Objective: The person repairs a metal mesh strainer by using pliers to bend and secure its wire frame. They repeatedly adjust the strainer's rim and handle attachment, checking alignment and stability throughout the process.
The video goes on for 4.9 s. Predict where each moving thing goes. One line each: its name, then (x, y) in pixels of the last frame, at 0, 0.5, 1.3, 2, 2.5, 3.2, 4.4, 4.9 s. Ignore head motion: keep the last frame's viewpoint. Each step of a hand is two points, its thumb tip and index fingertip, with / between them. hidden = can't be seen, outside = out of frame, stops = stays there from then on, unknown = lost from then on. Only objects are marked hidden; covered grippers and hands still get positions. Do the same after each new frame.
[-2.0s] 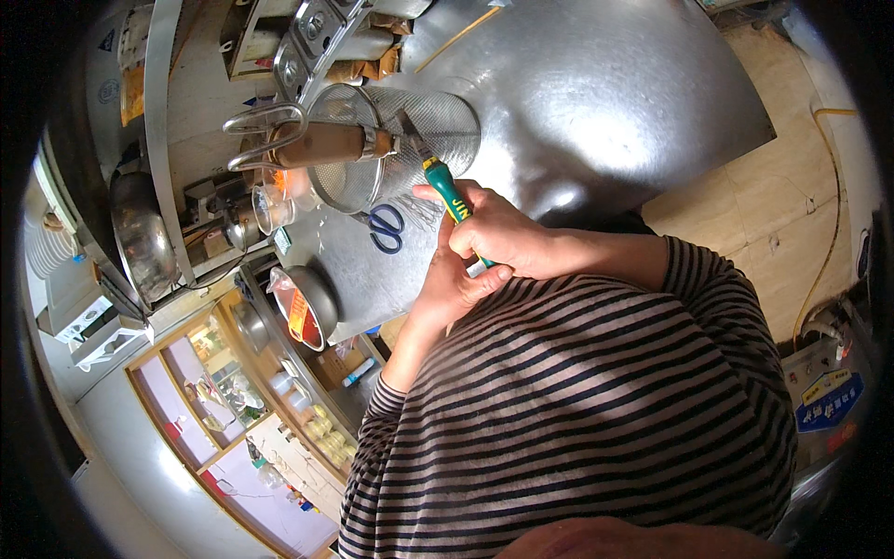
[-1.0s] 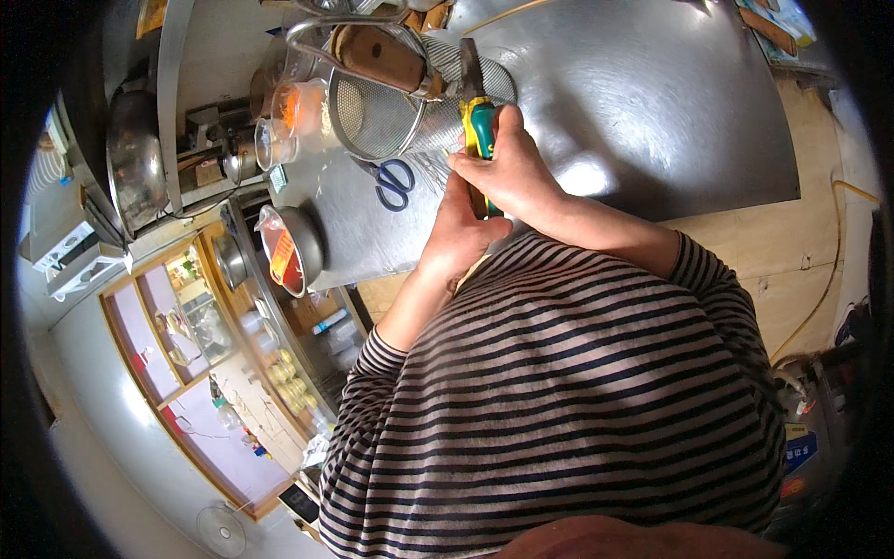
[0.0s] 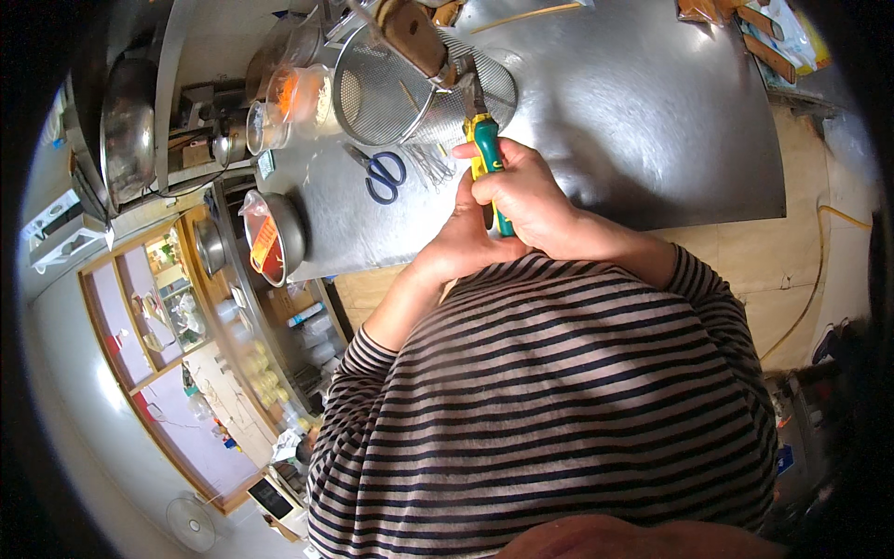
metal mesh strainer with wooden handle: (412, 88) (407, 86) (399, 78) (396, 77) (420, 91) (423, 81) (422, 87) (411, 98)
green and yellow pliers: (485, 140) (548, 121) (615, 108) (597, 121) (501, 128) (466, 104) (528, 117) (543, 121)
left hand: (525, 251)/(491, 173) (425, 123)/(417, 115) (405, 115)/(399, 113) (417, 119)/(416, 117) (381, 102)/(375, 100) (381, 112)/(376, 112) (456, 135)/(449, 130) (521, 177)/(458, 132)
right hand: (478, 194)/(461, 157) (569, 161)/(554, 138) (622, 134)/(625, 115) (615, 156)/(608, 131) (511, 182)/(495, 131) (486, 152)/(480, 101) (502, 132)/(518, 118) (511, 141)/(526, 126)

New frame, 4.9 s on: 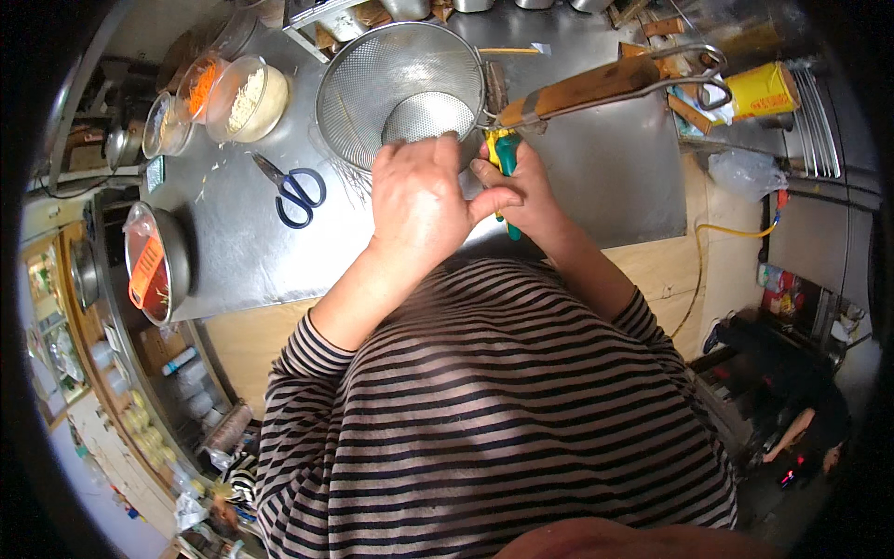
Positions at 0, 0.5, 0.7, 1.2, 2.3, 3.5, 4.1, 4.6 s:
metal mesh strainer with wooden handle: (405, 101) (404, 104) (405, 103) (402, 101) (409, 89) (401, 81) (399, 73) (393, 74)
green and yellow pliers: (503, 151) (500, 152) (508, 146) (499, 151) (488, 145) (487, 125) (492, 130) (541, 156)
left hand: (505, 199)/(448, 146) (496, 165)/(455, 161) (473, 150)/(454, 158) (469, 142)/(453, 157) (514, 195)/(483, 172) (505, 205)/(479, 162) (444, 126)/(439, 132) (445, 125)/(438, 133)
right hand: (471, 166)/(483, 153) (477, 175)/(480, 165) (487, 160)/(498, 143) (479, 175)/(476, 164) (455, 149)/(466, 148) (468, 150)/(463, 123) (472, 150)/(467, 130) (526, 111)/(533, 91)

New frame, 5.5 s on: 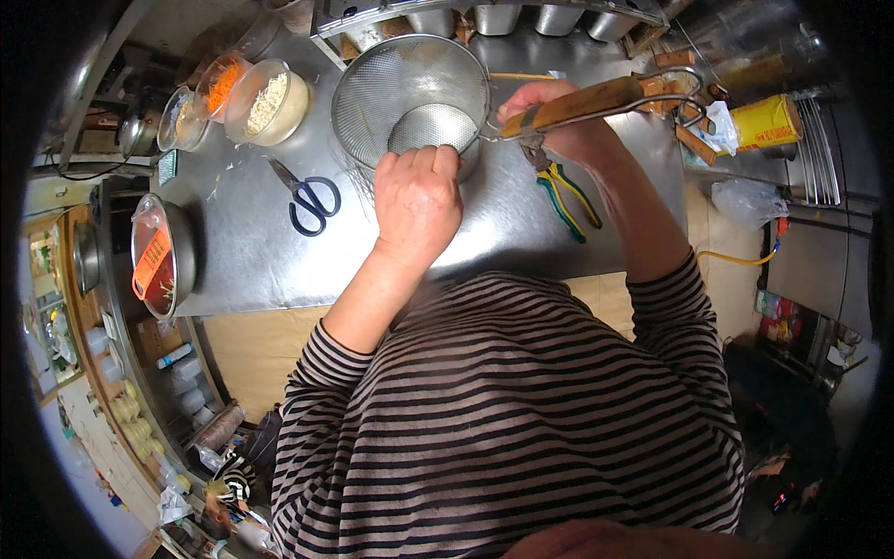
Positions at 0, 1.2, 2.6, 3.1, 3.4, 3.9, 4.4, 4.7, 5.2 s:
metal mesh strainer with wooden handle: (415, 105) (406, 119) (407, 120) (417, 124) (417, 124) (417, 124) (417, 124) (417, 124) (410, 115)
left hand: (451, 164)/(448, 169) (453, 174)/(443, 178) (452, 178)/(447, 175) (457, 243)/(451, 228) (414, 272)/(411, 264) (246, 356)/(254, 354) (175, 333)/(185, 341) (227, 300)/(222, 297) (451, 192)/(420, 162)
right hand: (500, 114)/(502, 117) (500, 112)/(488, 114) (495, 144)/(487, 151) (465, 221)/(458, 228) (419, 261)/(415, 267) (378, 293)/(379, 298) (372, 295)/(375, 293) (523, 236)/(545, 224) (536, 202)/(551, 188)

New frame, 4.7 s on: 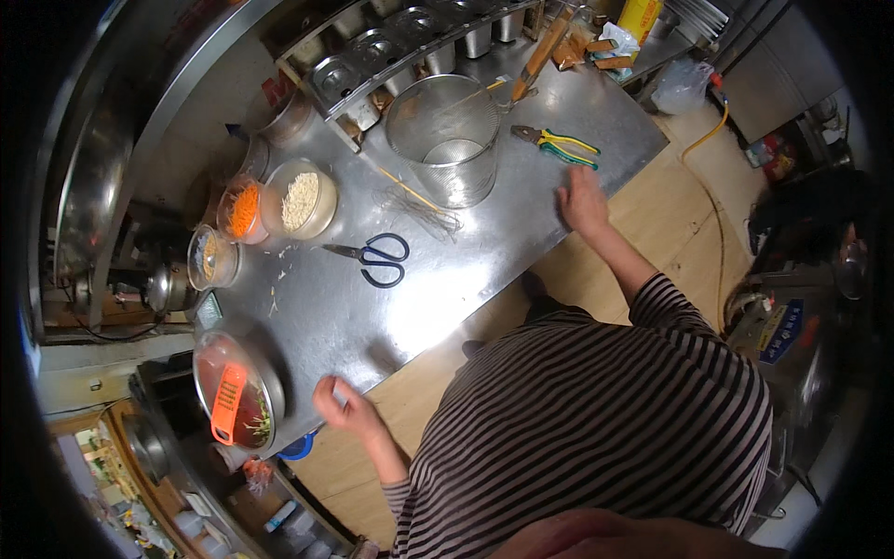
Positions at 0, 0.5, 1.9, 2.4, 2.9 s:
metal mesh strainer with wooden handle: (447, 137) (439, 134) (424, 140) (420, 140) (416, 141)
green and yellow pliers: (556, 144) (542, 138) (492, 150) stops
left hand: (337, 379)/(331, 379) (500, 164)/(466, 156) (476, 169)/(463, 169) (477, 169)/(458, 170) (472, 170)/(454, 170)
right hand: (557, 193)/(565, 175) (549, 167)/(551, 154) (503, 188)/(500, 175) (505, 189)/(506, 153) (497, 192)/(492, 162)

